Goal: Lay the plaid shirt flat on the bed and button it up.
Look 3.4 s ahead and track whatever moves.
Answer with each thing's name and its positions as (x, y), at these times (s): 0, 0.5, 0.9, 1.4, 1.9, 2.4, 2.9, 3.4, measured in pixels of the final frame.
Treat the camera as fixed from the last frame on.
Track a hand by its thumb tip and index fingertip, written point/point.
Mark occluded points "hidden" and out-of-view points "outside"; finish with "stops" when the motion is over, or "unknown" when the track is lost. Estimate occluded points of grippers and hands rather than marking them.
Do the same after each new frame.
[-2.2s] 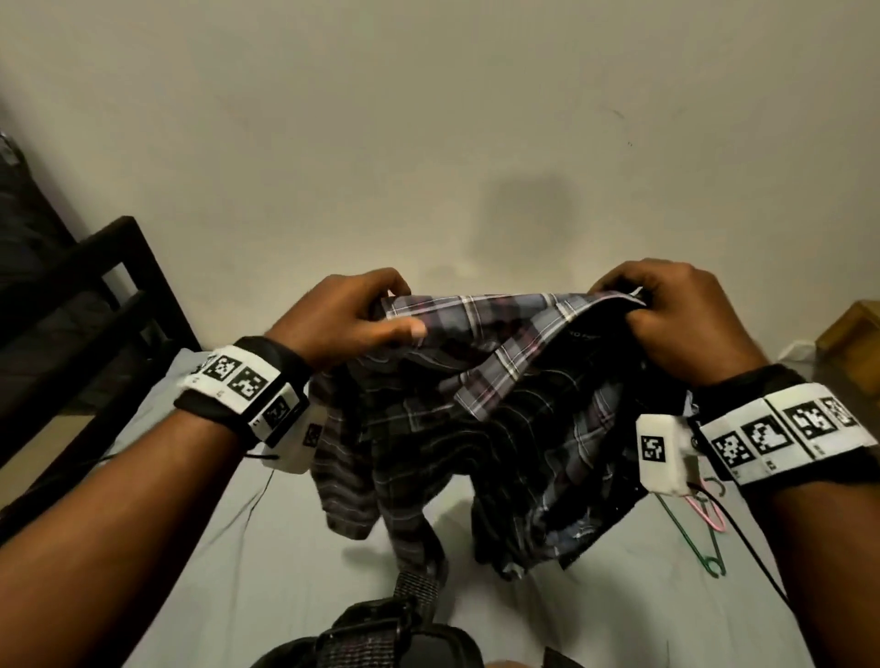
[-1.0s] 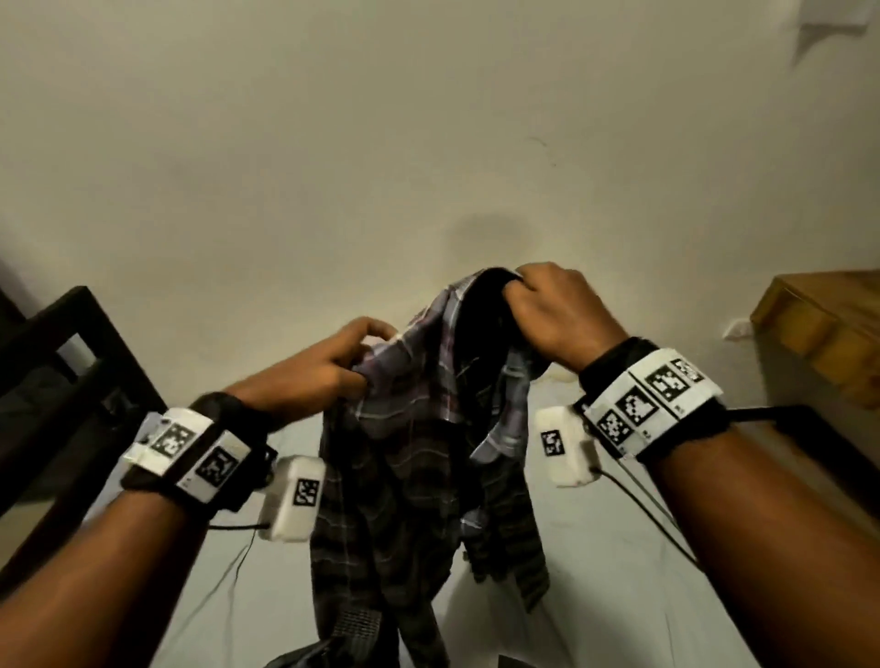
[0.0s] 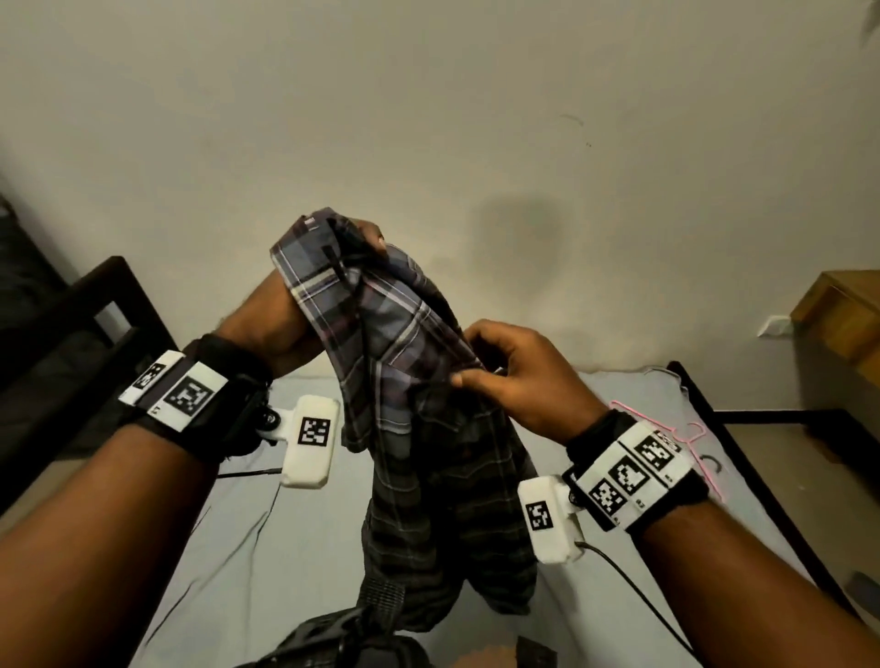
plaid shirt: (433, 427) (374, 418) (317, 455) (329, 456) (339, 453) (354, 437) (367, 436) (409, 476)
left hand: (385, 264)/(394, 252) (266, 227)/(287, 216) (196, 312)/(200, 311) (150, 322)/(140, 318) (159, 344)/(174, 334) (198, 337)/(192, 337) (218, 378)/(222, 363) (217, 392)/(224, 389)
right hand: (449, 378)/(453, 360) (479, 298)/(484, 327) (494, 305)/(498, 310) (506, 361)/(509, 336) (508, 312)/(512, 310) (558, 306)/(560, 306) (583, 278)/(567, 289) (608, 326)/(622, 352)

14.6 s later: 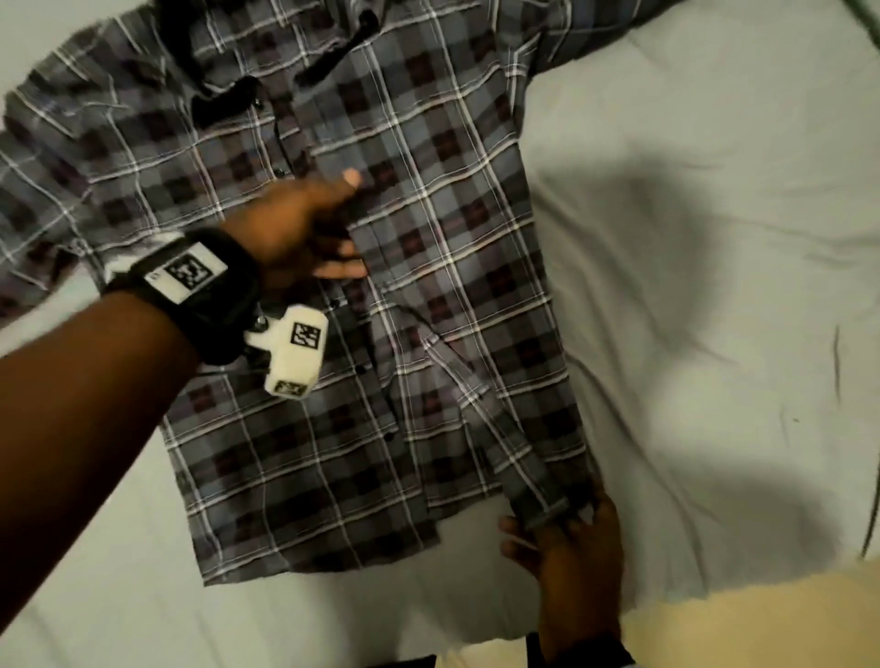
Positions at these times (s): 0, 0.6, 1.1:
left hand: (368, 181)/(372, 204) (364, 317)/(344, 306) (395, 431)/(406, 420)
right hand: (531, 503)/(567, 464) (489, 526)/(551, 460) (562, 435)/(586, 407)

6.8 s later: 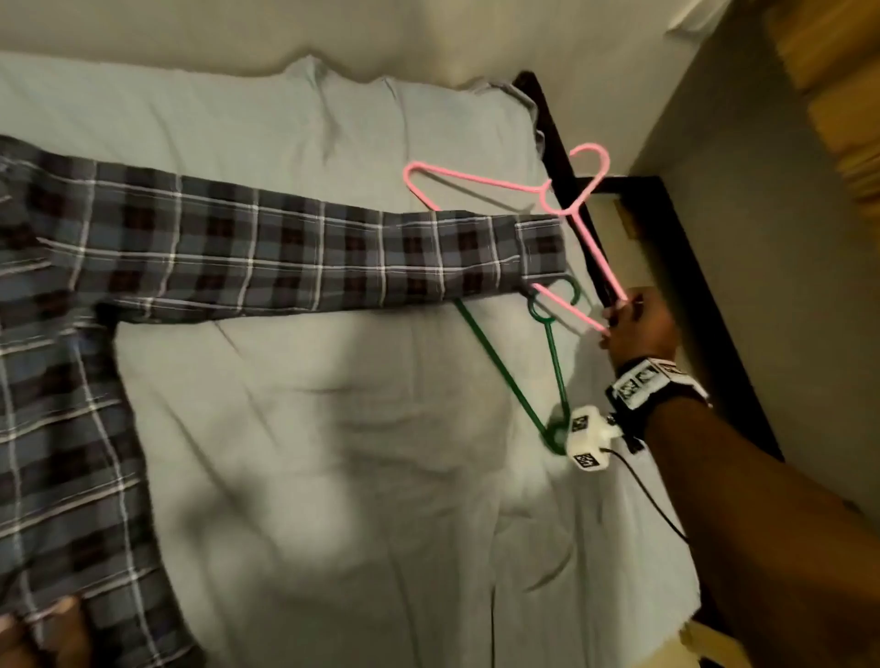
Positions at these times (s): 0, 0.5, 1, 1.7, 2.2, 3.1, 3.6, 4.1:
plaid shirt: (55, 413) (55, 413) outside outside outside outside outside outside

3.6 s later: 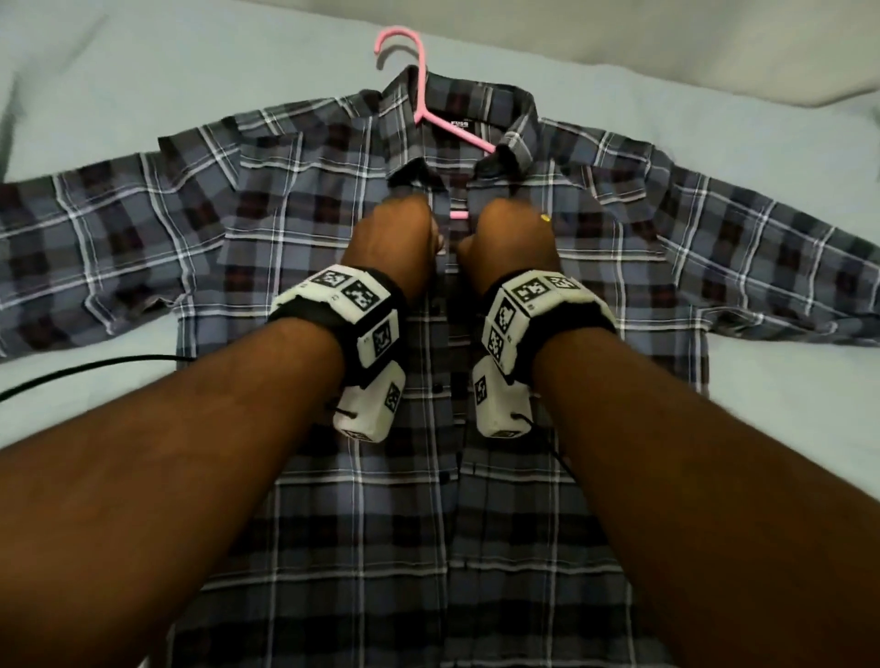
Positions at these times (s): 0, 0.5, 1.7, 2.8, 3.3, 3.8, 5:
left hand: (435, 226)/(424, 227) (426, 237)/(434, 236) (427, 238)/(424, 246) (417, 242)/(428, 217) (402, 257)/(406, 259) (436, 300)/(429, 296) (436, 326)/(431, 316)
right hand: (475, 229)/(484, 229) (459, 235)/(458, 238) (454, 225)/(463, 247) (448, 235)/(465, 255) (476, 227)/(478, 246) (473, 297)/(481, 306) (444, 311)/(439, 316)

